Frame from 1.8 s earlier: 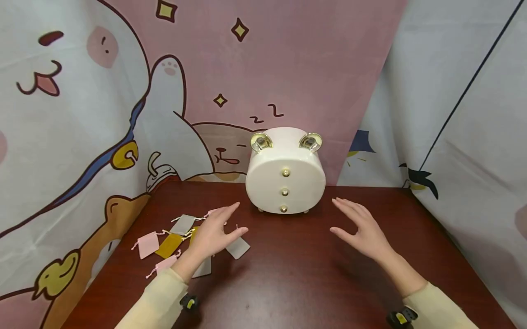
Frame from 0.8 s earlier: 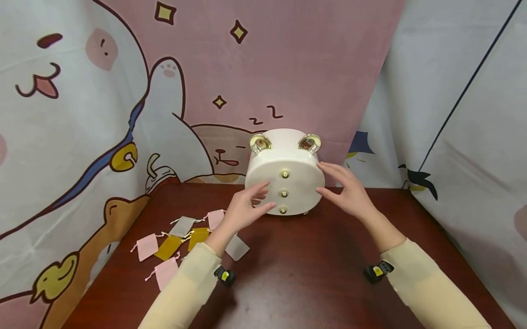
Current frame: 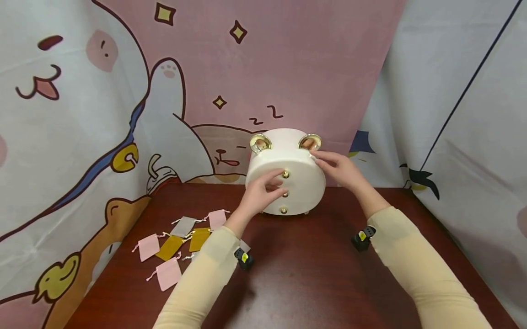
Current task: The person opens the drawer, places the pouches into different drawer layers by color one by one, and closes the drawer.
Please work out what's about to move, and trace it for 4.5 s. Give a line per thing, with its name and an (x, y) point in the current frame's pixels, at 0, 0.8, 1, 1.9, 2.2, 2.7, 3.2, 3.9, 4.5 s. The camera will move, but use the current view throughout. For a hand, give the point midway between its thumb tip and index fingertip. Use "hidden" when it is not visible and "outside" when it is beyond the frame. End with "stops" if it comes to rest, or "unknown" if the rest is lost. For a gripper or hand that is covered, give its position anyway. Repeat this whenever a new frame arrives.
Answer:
cream top drawer with gold knob: (286, 171) (286, 171) (286, 172) (287, 179) (288, 183) (288, 194) (288, 199) stops
left hand: (292, 181) (294, 175) (294, 174) (296, 187) (296, 193) (296, 208) (297, 219) (290, 225) (250, 227)

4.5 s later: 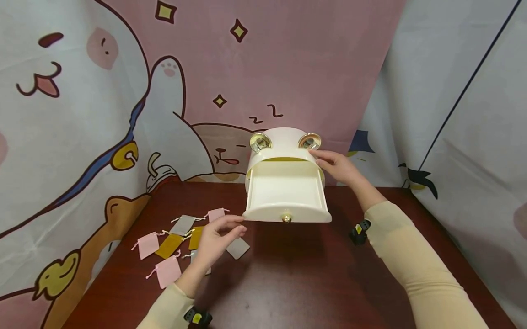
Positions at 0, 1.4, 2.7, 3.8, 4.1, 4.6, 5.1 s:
gray drawstring pouch: (237, 248) (237, 248) (235, 248) (221, 218) (222, 209) (229, 197) (244, 186)
left hand: (249, 225) (233, 234) (237, 239) (218, 208) (220, 199) (227, 184) (243, 171)

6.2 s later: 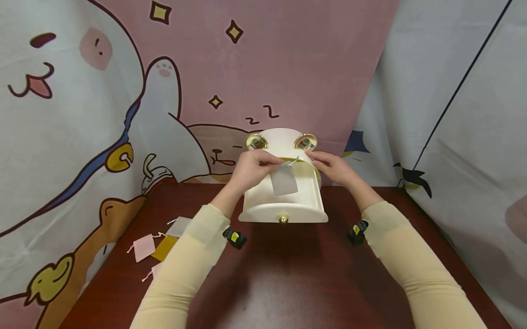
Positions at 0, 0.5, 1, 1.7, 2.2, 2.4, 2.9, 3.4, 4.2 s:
gray drawstring pouch: (283, 179) (286, 196) stops
left hand: (286, 165) (292, 166) (285, 169) (259, 183) (240, 194) (235, 200) (224, 216) (212, 237) (204, 252)

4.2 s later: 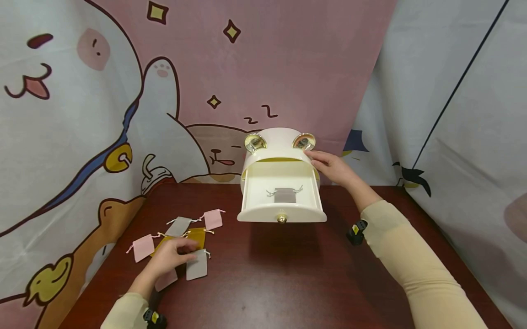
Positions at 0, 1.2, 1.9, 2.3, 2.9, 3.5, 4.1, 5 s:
gray drawstring pouch: (197, 266) (196, 267) (196, 264) (197, 256) (200, 242) (208, 222) (222, 197) (251, 178)
left hand: (203, 252) (205, 256) (203, 252) (202, 244) (207, 227) (214, 207) (227, 181) (258, 161)

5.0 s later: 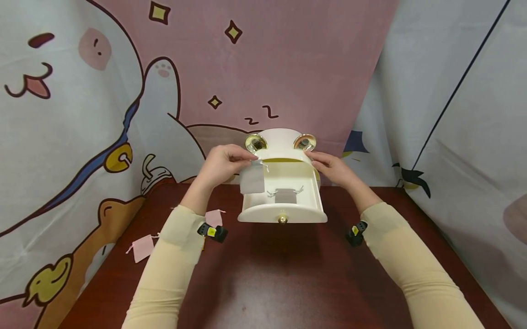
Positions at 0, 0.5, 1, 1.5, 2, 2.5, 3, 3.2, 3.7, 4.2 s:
gray drawstring pouch: (252, 178) (259, 178) (264, 191) stops
left hand: (259, 161) (267, 162) (269, 163) (266, 167) (254, 172) (231, 182) (209, 195) (203, 198) (194, 206) (193, 215)

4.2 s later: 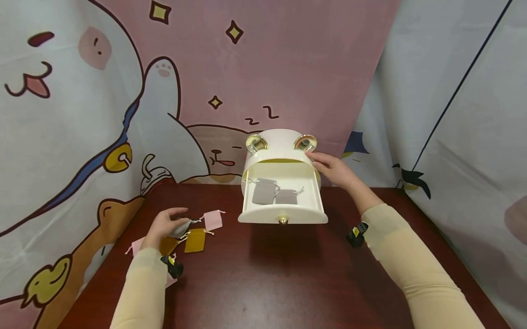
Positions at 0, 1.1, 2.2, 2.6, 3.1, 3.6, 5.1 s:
gray drawstring pouch: (180, 228) (181, 228) (180, 229) (178, 224) (182, 215) (192, 203) (259, 180)
left hand: (192, 215) (190, 221) (187, 222) (186, 215) (192, 203) (201, 191) (272, 166)

